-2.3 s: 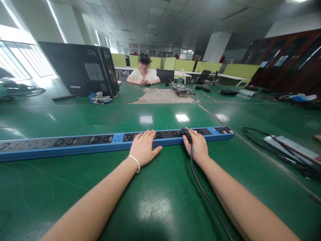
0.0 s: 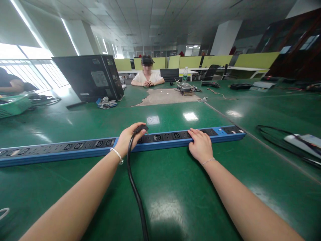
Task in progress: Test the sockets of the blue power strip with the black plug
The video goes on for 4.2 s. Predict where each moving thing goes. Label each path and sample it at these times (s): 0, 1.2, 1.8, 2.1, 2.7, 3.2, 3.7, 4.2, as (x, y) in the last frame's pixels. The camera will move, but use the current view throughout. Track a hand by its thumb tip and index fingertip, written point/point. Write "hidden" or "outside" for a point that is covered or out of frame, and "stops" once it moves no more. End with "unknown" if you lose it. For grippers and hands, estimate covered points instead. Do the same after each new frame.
black plug with power cord: (141, 128) (149, 137) (149, 138) (149, 139) (149, 138) (149, 139) (140, 121) (111, 136)
left hand: (145, 130)/(145, 125) (151, 139)/(151, 133) (152, 139)/(149, 135) (153, 140)/(150, 134) (152, 140)/(150, 134) (150, 139)/(150, 133) (144, 124)/(140, 116) (114, 139)/(114, 133)
right hand: (193, 141)/(187, 131) (192, 141)/(187, 131) (181, 146)/(176, 133) (170, 148)/(167, 133) (156, 148)/(154, 135) (156, 148)/(154, 135) (155, 148)/(153, 134) (155, 149)/(150, 137)

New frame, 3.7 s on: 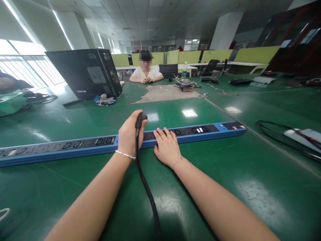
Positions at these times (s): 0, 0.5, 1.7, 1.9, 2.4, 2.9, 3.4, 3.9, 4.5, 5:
black plug with power cord: (141, 118) (111, 134) (118, 138) (118, 139) (119, 139) (119, 139) (120, 140) (86, 133) (80, 138) (82, 141)
left hand: (145, 121)/(141, 113) (115, 137)/(114, 131) (122, 141)/(121, 134) (122, 140)/(121, 134) (123, 140)/(122, 134) (122, 140)/(122, 133) (123, 141)/(123, 134) (91, 133)/(89, 126) (86, 139)/(86, 134) (87, 142)/(89, 136)
right hand: (156, 145)/(154, 132) (155, 146)/(151, 134) (151, 149)/(148, 134) (144, 151)/(143, 134) (138, 148)/(137, 134) (139, 148)/(135, 135) unknown

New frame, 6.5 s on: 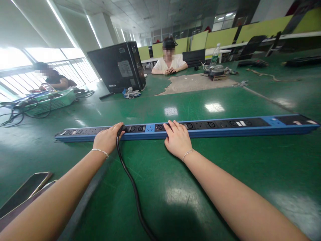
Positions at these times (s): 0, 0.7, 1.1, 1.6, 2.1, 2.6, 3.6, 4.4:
black plug with power cord: (122, 129) (121, 129) (119, 127) (145, 121) (148, 124) (149, 128) (149, 128) (148, 131)
left hand: (125, 132)/(123, 124) (125, 131)/(122, 125) (122, 129)/(119, 123) (148, 123)/(148, 119) (150, 126)/(150, 122) (152, 130)/(151, 123) (153, 130)/(150, 123) (148, 133)/(148, 123)
right hand: (167, 137)/(165, 124) (167, 137)/(164, 125) (165, 136)/(164, 124) (165, 136)/(164, 124) (164, 136)/(164, 124) (165, 136)/(164, 124) (163, 137)/(160, 123) (147, 132)/(145, 127)

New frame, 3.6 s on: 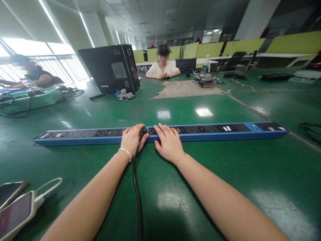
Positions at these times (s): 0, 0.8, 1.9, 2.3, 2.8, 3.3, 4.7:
black plug with power cord: (142, 131) (142, 134) (174, 123) (176, 125) (174, 127) (172, 130) (171, 130)
left hand: (146, 134)/(144, 126) (141, 136)/(141, 126) (151, 138)/(143, 126) (152, 138)/(143, 126) (151, 137)/(143, 126) (151, 137)/(143, 126) (170, 136)/(167, 127)
right hand: (156, 140)/(154, 126) (140, 135)/(138, 130) (173, 123)/(171, 120) (174, 126)/(172, 120) (170, 128)/(170, 121) (170, 131)/(170, 124) (170, 131)/(169, 125)

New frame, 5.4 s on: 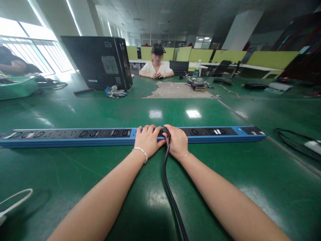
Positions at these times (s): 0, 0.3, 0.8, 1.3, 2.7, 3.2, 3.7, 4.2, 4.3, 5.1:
black plug with power cord: (166, 132) (172, 122) (206, 126) (206, 127) (207, 130) (207, 131) (209, 131) (236, 125) (240, 127) (233, 129)
left hand: (165, 140)/(161, 128) (166, 140)/(161, 129) (166, 140)/(161, 128) (166, 140)/(161, 128) (176, 140)/(164, 130) (182, 140)/(174, 127) stops
right hand: (164, 132)/(164, 127) (170, 124)/(170, 116) (207, 125)/(204, 122) (207, 126)/(204, 121) (203, 130)/(202, 125) (203, 130)/(202, 126) (204, 129)/(202, 126) (241, 123)/(238, 120) (243, 124)/(240, 125) (232, 129)/(231, 127)

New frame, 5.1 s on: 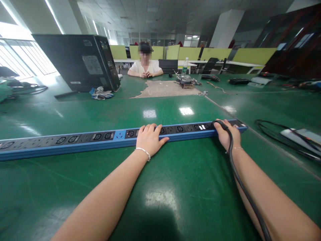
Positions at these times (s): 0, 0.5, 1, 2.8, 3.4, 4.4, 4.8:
black plug with power cord: (217, 124) (217, 124) (239, 118) hidden (224, 121) (219, 122) (217, 124)
right hand: (216, 124)/(215, 121) (215, 125)/(215, 121) (244, 118)/(239, 117) unknown

